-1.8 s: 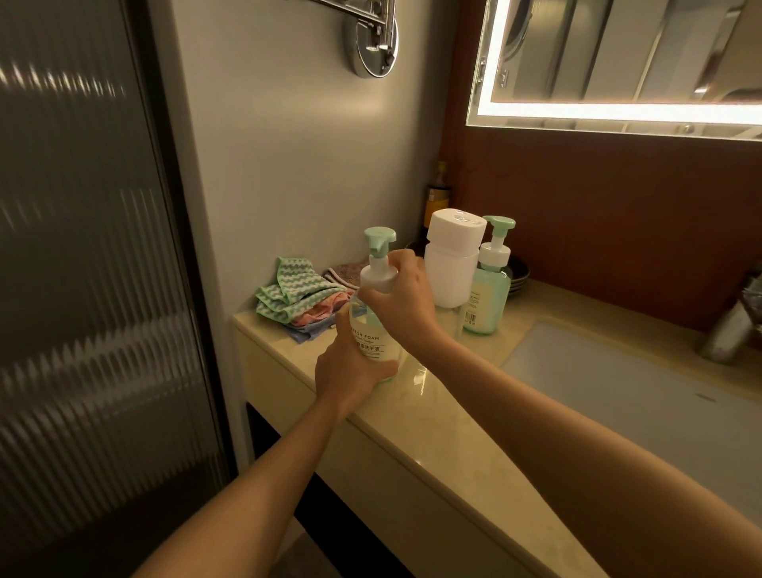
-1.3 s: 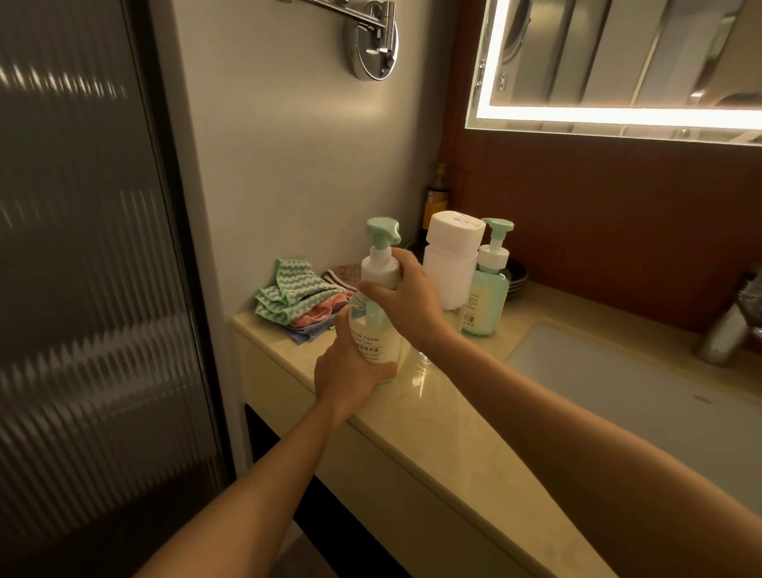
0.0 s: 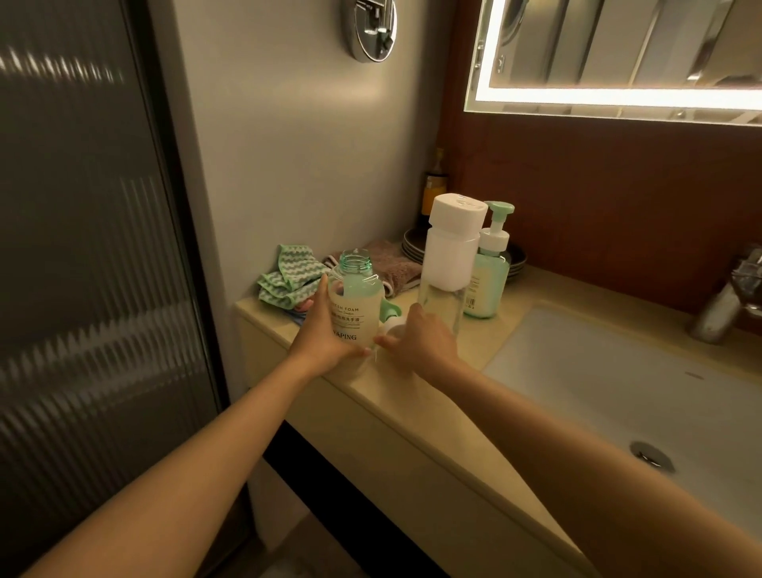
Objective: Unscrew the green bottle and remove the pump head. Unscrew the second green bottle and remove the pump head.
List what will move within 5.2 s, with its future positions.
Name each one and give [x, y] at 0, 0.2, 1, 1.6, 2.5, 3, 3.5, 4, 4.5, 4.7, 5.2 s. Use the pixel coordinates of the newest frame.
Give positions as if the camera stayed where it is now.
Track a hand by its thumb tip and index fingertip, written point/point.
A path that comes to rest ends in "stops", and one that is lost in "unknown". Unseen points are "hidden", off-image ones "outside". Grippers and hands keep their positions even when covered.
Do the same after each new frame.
green and white pump head: [392, 322] [391, 326] [405, 332] stops
green soap bottle: [487, 282] [487, 282] [483, 284] [487, 301] [530, 407] [529, 404] stops
green and white pump head: [495, 230] [495, 230] [496, 230] [504, 241] [561, 323] stops
left hand: [376, 351]/[324, 273] [372, 346]/[318, 274] [381, 293]/[354, 279] [407, 314]/[395, 302] [484, 378]/[474, 352] [571, 408]/[508, 327] [564, 411]/[507, 339] [566, 415]/[509, 338] [565, 416]/[509, 339] [564, 416]/[505, 337] [563, 416]/[503, 337]
right hand: [376, 333]/[406, 319] [380, 321]/[409, 313] [464, 258]/[514, 236] [470, 283]/[499, 260] [504, 389]/[542, 329] [525, 328]/[552, 302] [536, 321]/[542, 299] [546, 331]/[541, 304] [531, 334]/[548, 301] [522, 332]/[564, 305] [523, 327]/[560, 296]

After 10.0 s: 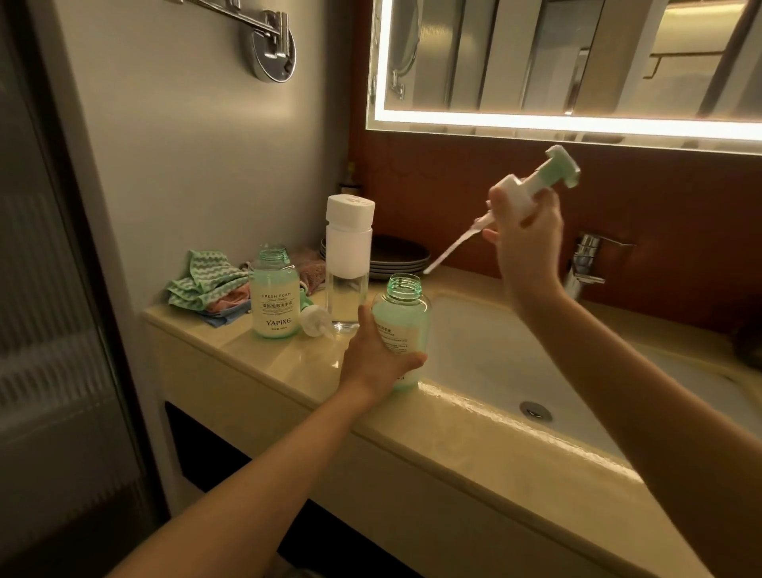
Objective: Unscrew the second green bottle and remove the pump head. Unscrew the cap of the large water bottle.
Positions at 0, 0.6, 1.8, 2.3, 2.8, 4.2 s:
green soap bottle: [401, 335] [398, 281] [383, 268] [382, 275] [382, 275] hidden
green and white pump head: [519, 194] [456, 276] [408, 287] stops
tall clear water bottle with white top: [348, 277] [348, 277] [348, 277] [348, 274] [350, 278] [367, 318]
white squarish bottle cap: [350, 211] [350, 211] [350, 211] [350, 211] [347, 209] [363, 231]
left hand: [428, 354]/[382, 303] [421, 301]/[378, 266] [421, 284]/[363, 268] [354, 264]/[320, 246] [370, 257]/[336, 237] [394, 300]/[349, 268]
right hand: [491, 185]/[509, 185] [440, 286]/[451, 282] [422, 278]/[426, 263] [377, 199]/[386, 189] [332, 200]/[348, 192] [338, 240]/[336, 202]

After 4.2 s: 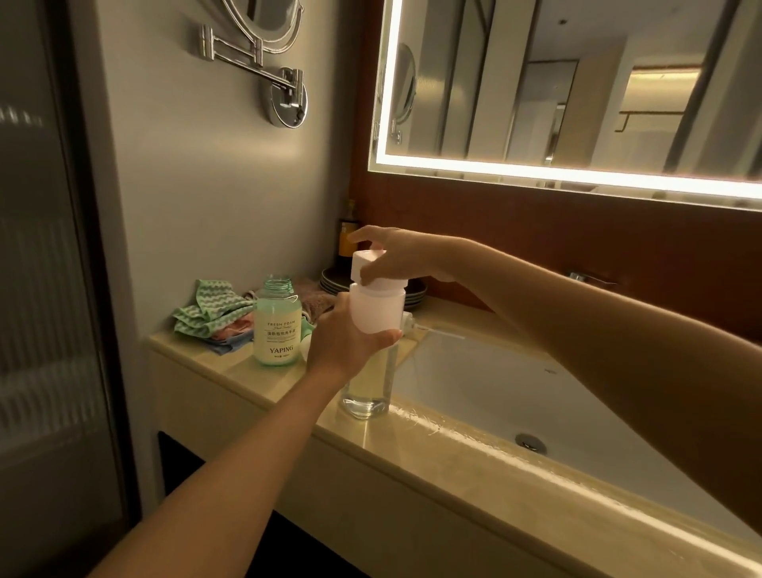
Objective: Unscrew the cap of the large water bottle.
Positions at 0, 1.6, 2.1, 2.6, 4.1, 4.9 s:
left hand: [399, 330]/[357, 299] [398, 337]/[357, 302] [398, 340]/[357, 301] [398, 341]/[358, 304] stops
right hand: [351, 273]/[349, 239] [338, 279]/[365, 254] unknown

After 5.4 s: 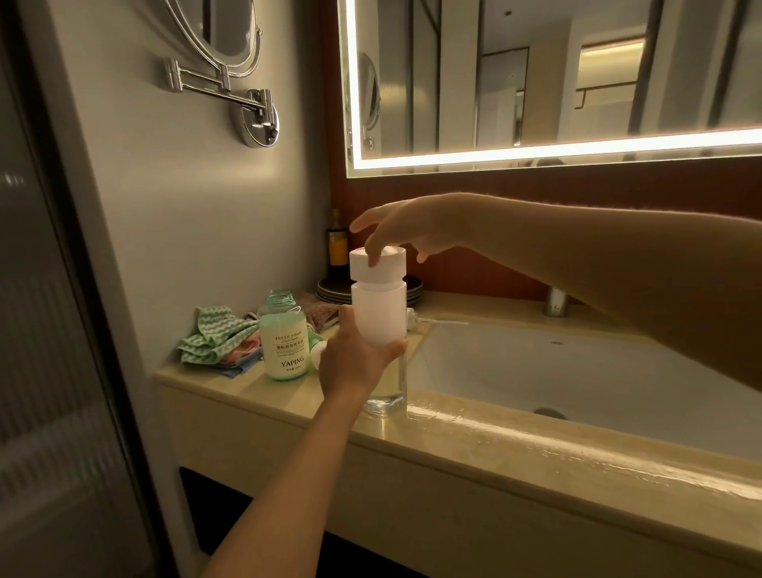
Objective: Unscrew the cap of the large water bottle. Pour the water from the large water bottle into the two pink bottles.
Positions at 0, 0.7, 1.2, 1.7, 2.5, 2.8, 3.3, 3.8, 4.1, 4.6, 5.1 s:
white squarish bottle cap: hidden [380, 266] [413, 256] [444, 392] [451, 410] stops
left hand: [406, 339]/[358, 314] [407, 341]/[359, 315] [406, 342]/[358, 312] [373, 352]/[346, 343] [384, 382]/[382, 387] [454, 388]/[452, 390] [688, 383]/[672, 389] outside outside outside outside

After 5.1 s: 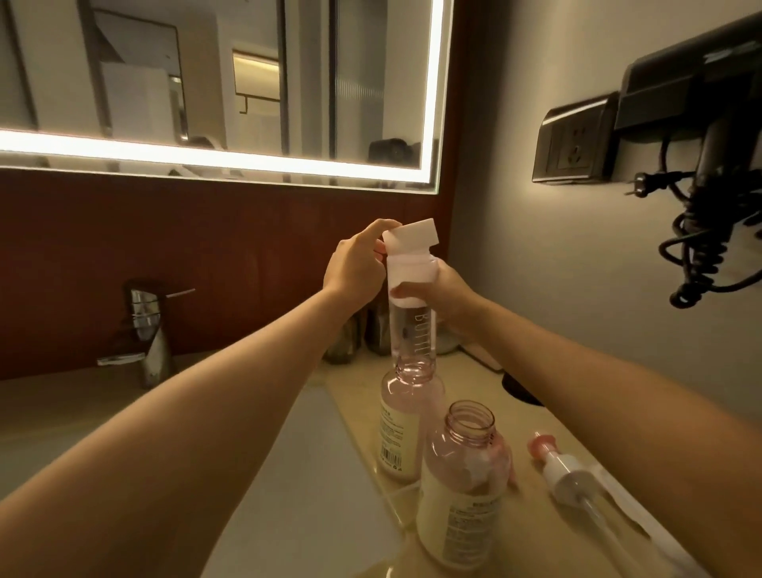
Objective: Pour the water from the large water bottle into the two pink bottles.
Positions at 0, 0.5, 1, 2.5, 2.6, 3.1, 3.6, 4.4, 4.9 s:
tall clear water bottle with pale pink top: [412, 310] [305, 318] outside outside outside outside outside outside outside
pale pink squarish bottle cap: [411, 236] [299, 178] [218, 426] [200, 487] [198, 485] [214, 480] [216, 500] [217, 478] [222, 470]
left hand: [373, 256]/[395, 222] [241, 199]/[276, 152] [155, 449]/[197, 383] outside/[232, 499] outside/[229, 498] outside/[228, 499] outside/[226, 506] outside/[223, 517] outside/[222, 526]
right hand: [384, 291]/[400, 262] [266, 265]/[300, 234] [150, 557]/[231, 447] [127, 466]/[225, 402] [144, 454]/[221, 397] [119, 478]/[241, 321] [79, 478]/[196, 321] [132, 531]/[183, 371] [127, 514]/[189, 385]

